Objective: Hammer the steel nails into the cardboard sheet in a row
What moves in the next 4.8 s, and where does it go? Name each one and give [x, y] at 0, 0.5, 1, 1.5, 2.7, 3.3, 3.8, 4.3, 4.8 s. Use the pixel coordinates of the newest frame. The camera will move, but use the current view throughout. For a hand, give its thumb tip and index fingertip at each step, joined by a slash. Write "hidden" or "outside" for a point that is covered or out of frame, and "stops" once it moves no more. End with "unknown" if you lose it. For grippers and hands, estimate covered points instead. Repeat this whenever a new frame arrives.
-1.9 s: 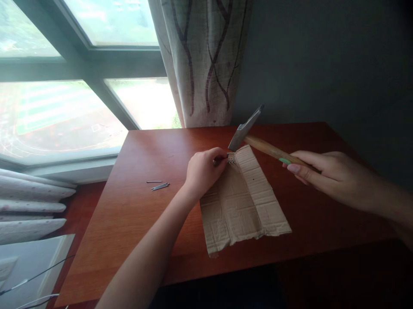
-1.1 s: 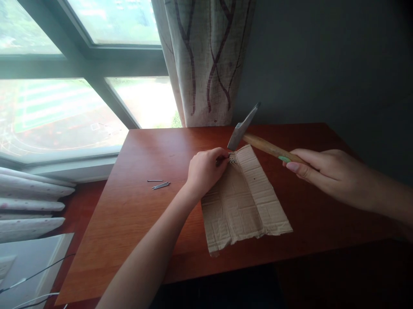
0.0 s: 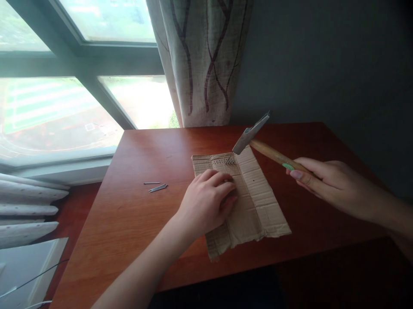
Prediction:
hammer with wooden handle: [268, 152] [262, 156] [261, 158] [264, 158] [256, 159] [255, 159] [256, 159] [266, 154] [313, 142]
right hand: [288, 173]/[305, 185] [280, 178]/[292, 188] [280, 181]/[291, 192] [278, 183]/[286, 192] [276, 180]/[286, 191] [275, 180]/[282, 190] [275, 181]/[278, 188] [282, 178]/[287, 185] [287, 161]/[291, 168]

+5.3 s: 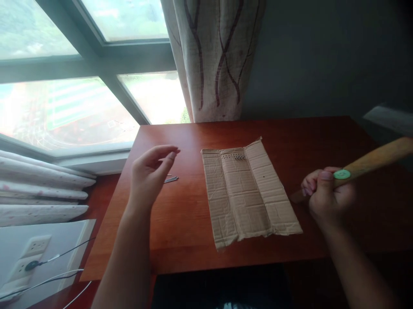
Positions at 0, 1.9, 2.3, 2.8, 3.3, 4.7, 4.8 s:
hammer with wooden handle: [378, 158] hidden [328, 145] [323, 147] [320, 148] [316, 149] [316, 149]
steel nail: hidden [159, 161] [175, 168] [202, 171] [226, 169] [232, 150] [232, 150]
left hand: [177, 155]/[178, 152] [158, 172]/[153, 175] [172, 177]/[169, 176] [198, 175]/[197, 176] [221, 172]/[224, 174] [232, 151]/[232, 154] [232, 151]/[232, 154]

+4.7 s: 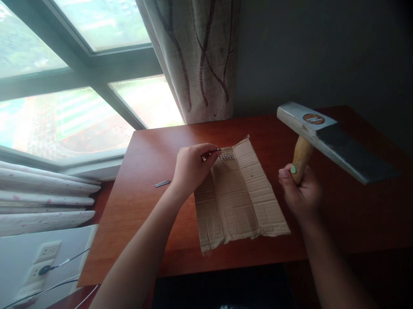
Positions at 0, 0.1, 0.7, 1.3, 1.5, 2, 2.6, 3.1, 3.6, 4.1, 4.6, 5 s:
hammer with wooden handle: [305, 144] [304, 144] [302, 145] [298, 146] [297, 146] [295, 147] [292, 149] [295, 147] [296, 147] [296, 146] [293, 148] [291, 148]

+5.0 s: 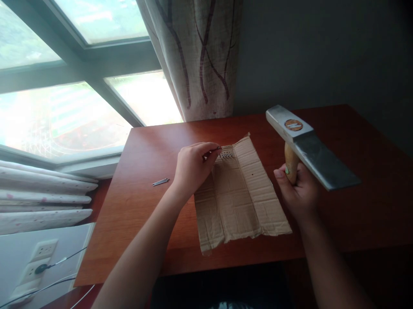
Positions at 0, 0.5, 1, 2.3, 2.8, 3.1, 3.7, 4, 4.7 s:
hammer with wooden handle: [292, 147] [289, 147] [278, 137] [254, 137] [254, 141] [262, 137] [264, 145] [261, 142] [260, 143]
left hand: [219, 151]/[221, 154] [219, 153]/[220, 155] [219, 154]/[222, 155] [219, 154]/[224, 154] [219, 155]/[223, 155] [215, 160]/[219, 158] [228, 190]/[231, 186] stops
right hand: [276, 174]/[283, 179] [275, 174]/[280, 177] [278, 165]/[280, 166] [275, 158]/[284, 162] [276, 161]/[284, 165] [284, 160]/[294, 165] [282, 171]/[293, 177] [278, 168]/[290, 174] [276, 169]/[289, 176]

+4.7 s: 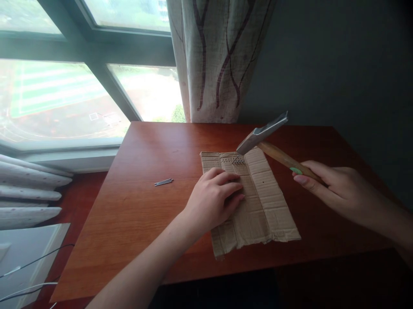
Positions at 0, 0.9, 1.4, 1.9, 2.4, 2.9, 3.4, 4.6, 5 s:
hammer with wooden handle: [275, 153] [270, 158] [266, 156] [269, 158] [268, 158] [263, 160] [265, 158] [326, 146] [344, 145]
left hand: [241, 195]/[244, 191] [242, 194]/[244, 191] [241, 194]/[244, 191] [242, 194]/[244, 191] [242, 194]/[244, 191] [242, 194]/[244, 191] [243, 194]/[244, 191] [241, 194]/[244, 190] [220, 173]/[229, 168]
right hand: [292, 178]/[300, 185] [292, 181]/[298, 188] [286, 180]/[295, 187] [286, 181]/[294, 188] [286, 182]/[293, 187] [284, 181]/[289, 187] [284, 181]/[290, 187] [309, 172]/[314, 180] [306, 164]/[303, 180]

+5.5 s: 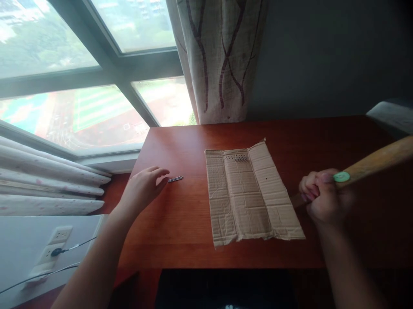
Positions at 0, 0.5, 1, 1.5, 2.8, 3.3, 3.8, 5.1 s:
hammer with wooden handle: [379, 160] [384, 156] [385, 156] [378, 152] [373, 153] [371, 151] [374, 150] [367, 152]
bunch of steel nails: [175, 179] [180, 175] [172, 166] [169, 165] [193, 179] [188, 177] stops
steel nail: hidden hidden hidden hidden hidden [187, 161] [232, 153] [232, 153]
left hand: [169, 177]/[171, 175] [177, 179]/[178, 181] [170, 178]/[170, 179] [167, 166]/[162, 166] [191, 178]/[191, 181] [190, 162]/[186, 160] [231, 154]/[232, 155] [231, 153]/[232, 154]
right hand: [320, 173]/[321, 188] [321, 172]/[320, 189] [321, 173]/[319, 189] [317, 171]/[314, 188] [313, 172]/[314, 188] [313, 171]/[313, 187] [313, 171]/[313, 188] [310, 172]/[309, 187]

